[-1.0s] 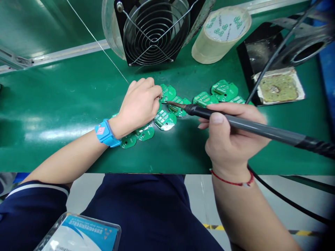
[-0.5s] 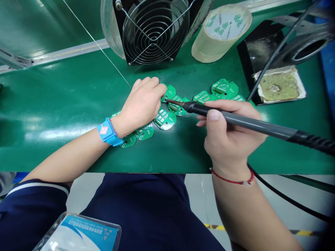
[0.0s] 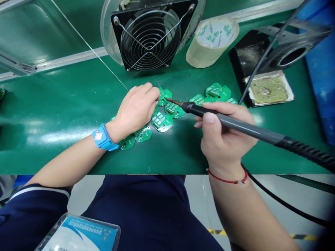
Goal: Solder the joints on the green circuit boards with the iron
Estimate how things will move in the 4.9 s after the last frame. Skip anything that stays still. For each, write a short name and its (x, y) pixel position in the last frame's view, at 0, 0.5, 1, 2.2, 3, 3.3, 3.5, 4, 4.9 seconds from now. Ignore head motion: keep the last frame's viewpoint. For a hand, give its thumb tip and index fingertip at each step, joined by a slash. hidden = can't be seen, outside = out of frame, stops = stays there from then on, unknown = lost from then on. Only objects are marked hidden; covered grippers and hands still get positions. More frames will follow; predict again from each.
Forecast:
soldering iron: (228, 121) (196, 123) (232, 137) (229, 158) (238, 155) (245, 150) stops
thin silver solder wire: (92, 49) (82, 43) (64, 64) (92, 79) (85, 80) (96, 72) (99, 68) (104, 66) (111, 63)
left hand: (154, 99)/(156, 104) (171, 120)/(166, 125) (143, 136)/(151, 135) (144, 127)/(146, 131) (147, 120)/(155, 122) (159, 112)/(162, 117) (162, 110)/(164, 114) (166, 112)/(166, 117) (172, 110)/(171, 116)
right hand: (202, 116)/(199, 106) (173, 120)/(175, 103) (203, 132)/(213, 114) (213, 153)/(213, 143) (221, 148)/(226, 136) (229, 140)/(231, 131) (224, 139)/(226, 131) (224, 138)/(227, 131) (224, 137)/(225, 128)

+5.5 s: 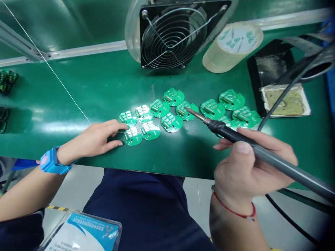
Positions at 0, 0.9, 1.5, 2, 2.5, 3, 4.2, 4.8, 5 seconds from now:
soldering iron: (254, 149) (189, 143) (186, 142) (187, 140) (196, 139) (246, 146) (245, 126) (204, 125) (221, 120)
thin silver solder wire: (48, 65) (97, 66) (101, 74) (100, 77) (79, 75) (74, 59) (76, 45) (88, 35) (82, 34)
green four-board circuit panel: (139, 125) (139, 125) (139, 125) (139, 125) (143, 124) (140, 130) (177, 107) stops
left hand: (120, 140)/(126, 130) (125, 115)/(132, 120) (136, 115)/(139, 120) (141, 116)/(142, 120) (136, 113)/(133, 110) (137, 118)/(138, 111) (146, 116)/(146, 108) (161, 111)/(160, 120) (146, 112)/(148, 117)
right hand: (232, 140)/(242, 127) (175, 138)/(176, 129) (173, 137)/(174, 128) (173, 136)/(175, 126) (183, 134)/(186, 123) (231, 137)/(237, 124) (221, 121)/(232, 101) (183, 117)/(193, 101) (200, 115)/(213, 99)

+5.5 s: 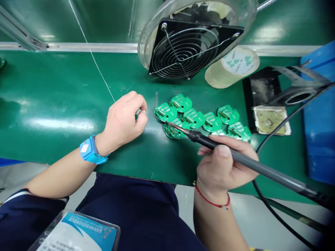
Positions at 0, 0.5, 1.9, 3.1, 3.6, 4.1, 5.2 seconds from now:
soldering iron: (230, 153) (229, 152) (239, 155) (253, 170) (253, 169) (251, 168) (290, 165)
thin silver solder wire: (92, 53) (98, 60) (99, 56) (128, 61) (133, 62) (140, 65) (145, 42)
left hand: (139, 111)/(142, 116) (140, 111)/(144, 114) (148, 113)/(153, 115) (163, 130)/(164, 132) (167, 131)/(171, 135) (172, 132)/(173, 135) (184, 116)/(183, 118)
right hand: (219, 144)/(212, 136) (217, 145)/(213, 136) (225, 145)/(224, 135) (246, 161)/(234, 152) (250, 163)/(239, 152) (246, 160)/(236, 151) (283, 153)/(263, 144)

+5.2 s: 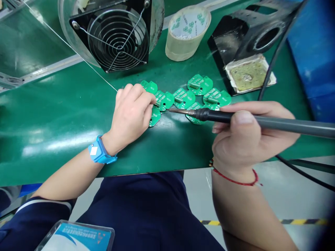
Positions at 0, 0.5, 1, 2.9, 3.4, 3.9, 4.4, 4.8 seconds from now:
soldering iron: (250, 121) (240, 119) (242, 119) (201, 62) (191, 82) (187, 87) (199, 90) (211, 98)
thin silver solder wire: (73, 50) (86, 53) (77, 54) (34, 59) (29, 55) (42, 58) (45, 47) (14, 30)
green four-board circuit panel: (200, 98) (200, 98) (200, 98) (200, 98) (200, 93) (199, 93) (172, 95) (155, 100)
left hand: (149, 103)/(151, 106) (155, 103)/(155, 108) (156, 103)/(160, 105) (124, 96)/(125, 94) (135, 102)/(132, 99) (138, 103)/(134, 100) (149, 94)/(142, 109) (144, 97)/(140, 115)
right hand: (239, 110)/(223, 107) (232, 108)/(215, 106) (233, 108)/(216, 106) (186, 67)/(191, 44) (180, 104)/(175, 92) (177, 101)/(173, 93) (172, 107)/(172, 94) (175, 112)/(176, 89)

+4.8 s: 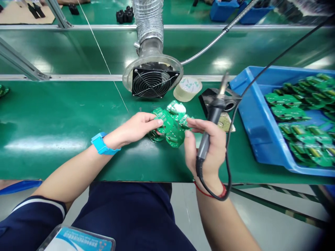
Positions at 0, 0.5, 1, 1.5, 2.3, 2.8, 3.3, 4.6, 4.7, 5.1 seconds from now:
soldering iron: (209, 130) (202, 138) (183, 132) (180, 132) (212, 133) (212, 131) (210, 132) (210, 130) (211, 131) (200, 138)
thin silver solder wire: (104, 60) (99, 60) (97, 56) (110, 56) (103, 56) (111, 71) (113, 76) (119, 80) (117, 79) (105, 80)
green four-board circuit panel: (173, 123) (163, 120) (160, 123) stops
left hand: (165, 120)/(160, 131) (151, 112)/(146, 121) (146, 114)/(140, 114) (160, 131)/(163, 122) (141, 111)/(144, 115) (139, 110)/(142, 113) (140, 110)/(143, 113) (150, 112)/(152, 116) (147, 112)/(149, 116) (134, 120)/(138, 122)
right hand: (184, 134)/(190, 121) (186, 138)/(188, 127) (172, 137)/(172, 123) (163, 134)/(168, 122) (201, 127)/(197, 121) (203, 126)/(197, 123) (203, 125)/(198, 123) (204, 124)/(198, 121) (206, 126)/(201, 121) (188, 134)/(186, 127)

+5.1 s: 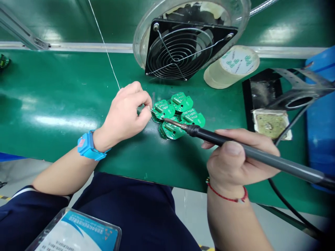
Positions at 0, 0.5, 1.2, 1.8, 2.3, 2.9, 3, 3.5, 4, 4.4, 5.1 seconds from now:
soldering iron: (243, 150) (237, 148) (237, 147) (259, 153) (268, 159) (263, 157) (264, 158) (264, 157) (264, 157) (264, 157) (280, 161)
thin silver solder wire: (104, 45) (108, 55) (115, 58) (98, 49) (122, 54) (126, 59) (125, 60) (126, 58) (130, 59) (130, 61) (114, 53)
left hand: (142, 108)/(147, 112) (147, 108)/(148, 113) (152, 108)/(153, 113) (142, 102)/(153, 102) (160, 125)/(160, 132) (165, 129)/(164, 135) (166, 129)/(165, 134) (167, 128)/(166, 133) (169, 129)/(167, 134) (169, 129)/(167, 134) (168, 119)/(171, 122)
right hand: (222, 140)/(220, 128) (222, 140)/(217, 129) (219, 139)/(219, 129) (250, 146)/(247, 134) (281, 152)/(251, 145) (270, 149)/(243, 145) (275, 151)/(246, 145) (271, 148)/(243, 142) (274, 149)/(243, 143) (276, 151)/(252, 142) (298, 156)/(263, 144)

